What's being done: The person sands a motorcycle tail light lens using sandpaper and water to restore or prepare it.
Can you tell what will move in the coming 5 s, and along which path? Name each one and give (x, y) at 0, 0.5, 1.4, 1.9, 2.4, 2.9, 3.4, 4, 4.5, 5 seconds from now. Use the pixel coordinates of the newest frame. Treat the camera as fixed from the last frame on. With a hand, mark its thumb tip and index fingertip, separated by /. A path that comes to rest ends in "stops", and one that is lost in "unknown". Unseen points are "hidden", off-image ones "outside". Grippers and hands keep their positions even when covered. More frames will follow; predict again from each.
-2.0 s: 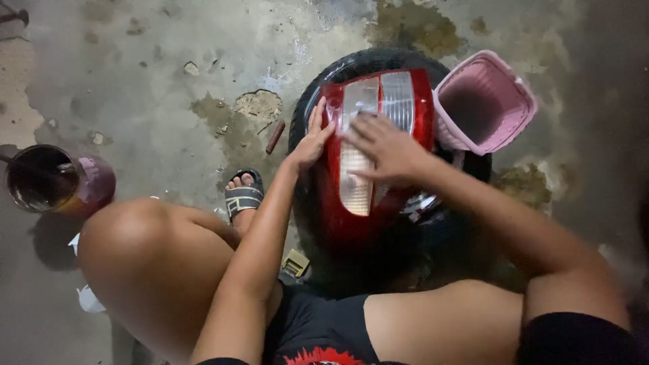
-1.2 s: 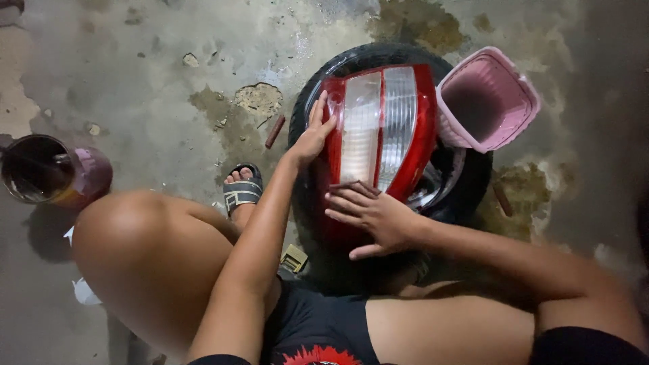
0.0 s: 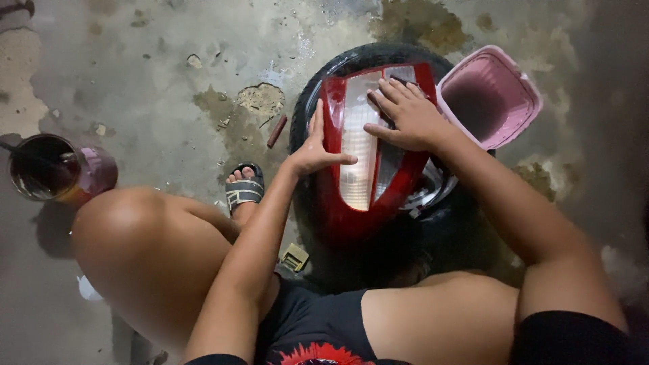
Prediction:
red and clear tail light lens: (371, 148) (370, 149) (373, 149) (373, 151) (370, 153) (369, 152) (371, 152) (369, 151) (357, 147) (358, 146)
small dark sandpaper piece: (385, 89) (387, 89) (379, 143) (379, 75) (377, 138) (373, 150) (376, 80) (394, 112) (401, 106) (404, 100)
left hand: (354, 161)/(320, 97) (352, 157)/(320, 96) (343, 148)/(319, 99) (345, 146)/(320, 99) (344, 144)/(320, 97) (336, 124)/(319, 98) (335, 127)/(318, 99) (354, 120)/(350, 98) (369, 90)/(358, 74) (368, 91)/(363, 71)
right hand: (365, 129)/(372, 93) (362, 132)/(370, 92) (345, 207)/(347, 154) (329, 102)/(353, 77) (341, 202)/(348, 146) (345, 212)/(342, 161) (332, 116)/(349, 86) (368, 163)/(376, 116) (362, 161)/(375, 116) (365, 149)/(376, 107)

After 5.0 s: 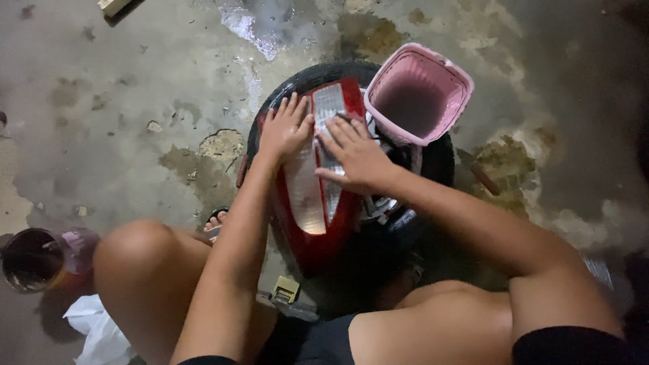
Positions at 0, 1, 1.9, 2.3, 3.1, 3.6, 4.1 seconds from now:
red and clear tail light lens: (317, 170) (319, 172) (323, 172) (325, 171) (329, 171) stops
small dark sandpaper piece: (343, 120) (331, 91) (341, 117) (342, 136) (346, 175) (352, 89) hidden
left hand: (311, 117)/(305, 98) (317, 144)/(307, 120) (309, 136)/(301, 120) (308, 135)/(302, 120) (314, 135)/(307, 120) stops
right hand: (316, 175)/(319, 132) (309, 115)/(326, 89) (324, 149)/(334, 114) (321, 84)/(342, 76) (331, 240)/(329, 186) (332, 105)/(353, 87) (327, 96)/(351, 79)

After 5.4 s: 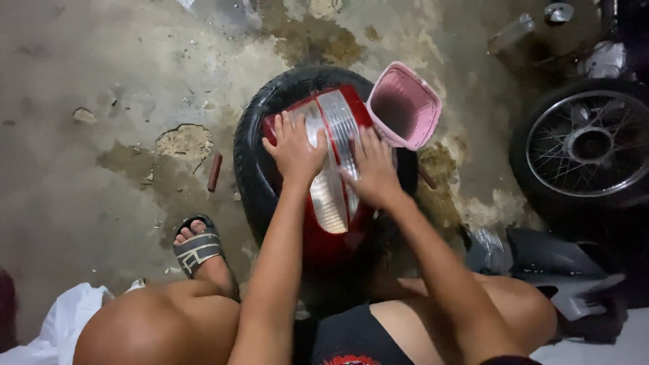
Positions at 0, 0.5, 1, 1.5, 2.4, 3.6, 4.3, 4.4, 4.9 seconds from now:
left hand: (321, 133)/(302, 118) (316, 134)/(296, 118) (314, 133)/(303, 118) (314, 133)/(304, 120) (313, 136)/(302, 123) (305, 135)/(294, 123) (311, 134)/(300, 121) (310, 135)/(300, 123) (305, 134)/(294, 123)
right hand: (339, 171)/(353, 133) (303, 86)/(322, 82) (325, 146)/(331, 123) (332, 206)/(345, 172) (322, 136)/(333, 114) (277, 86)/(294, 88) (328, 209)/(342, 172) (324, 218)/(340, 180) (307, 119)/(315, 101)

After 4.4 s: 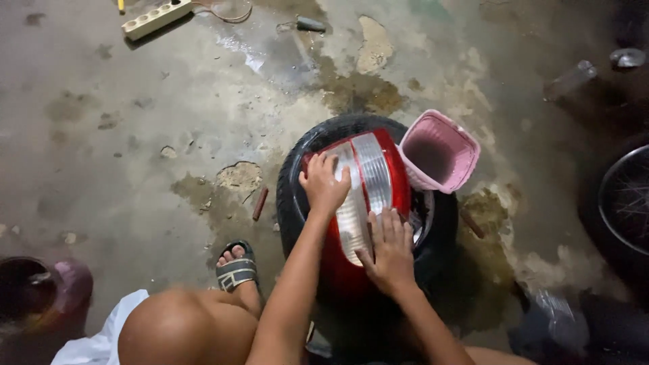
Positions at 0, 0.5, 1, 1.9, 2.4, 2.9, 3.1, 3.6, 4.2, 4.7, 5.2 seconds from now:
small dark sandpaper piece: hidden (356, 143) hidden hidden (366, 128) hidden hidden hidden hidden hidden hidden
left hand: (347, 170)/(338, 159) (342, 169)/(333, 158) (341, 169)/(332, 158) (347, 170)/(337, 159) (344, 172)/(335, 161) (332, 164)/(322, 149) (337, 164)/(329, 153) (341, 166)/(328, 153) (340, 171)/(328, 156) stops
right hand: (354, 250)/(372, 214) (345, 156)/(356, 139) (344, 130)/(358, 126) (371, 241)/(392, 202) (351, 129)/(366, 121) (349, 172)/(359, 153) (353, 226)/(367, 190) (363, 254)/(379, 218) (352, 123)/(359, 120) (367, 156)/(377, 139) (362, 265)/(385, 227)

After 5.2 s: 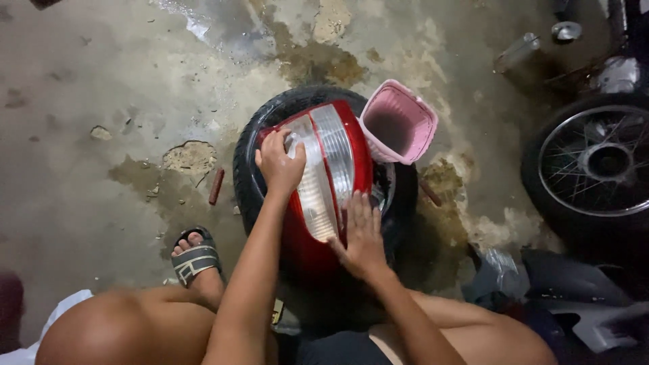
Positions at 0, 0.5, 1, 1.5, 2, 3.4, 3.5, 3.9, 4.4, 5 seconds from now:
right hand: (327, 238)/(348, 199) (318, 117)/(331, 103) (314, 105)/(316, 97) (325, 224)/(349, 188) (325, 200)/(344, 159) (320, 261)/(338, 221) (327, 233)/(347, 193) (321, 115)/(335, 102) (327, 122)/(342, 108) (326, 260)/(343, 221)

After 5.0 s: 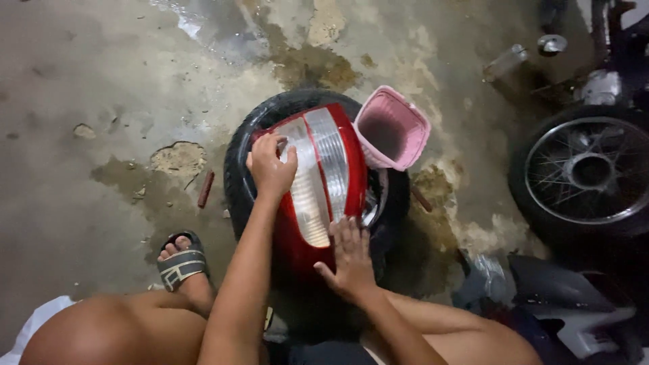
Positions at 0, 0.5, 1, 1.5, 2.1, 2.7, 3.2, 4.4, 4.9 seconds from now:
small dark sandpaper piece: (334, 117) (335, 117) (336, 108) (337, 124) (339, 148) (319, 105) hidden (326, 128) hidden
right hand: (316, 263)/(334, 224) (323, 129)/(335, 111) (322, 109)/(336, 102) (307, 273)/(331, 231) (322, 171)/(338, 140) (300, 108)/(317, 101) (319, 236)/(341, 195) (312, 146)/(325, 124) (317, 273)/(340, 237)

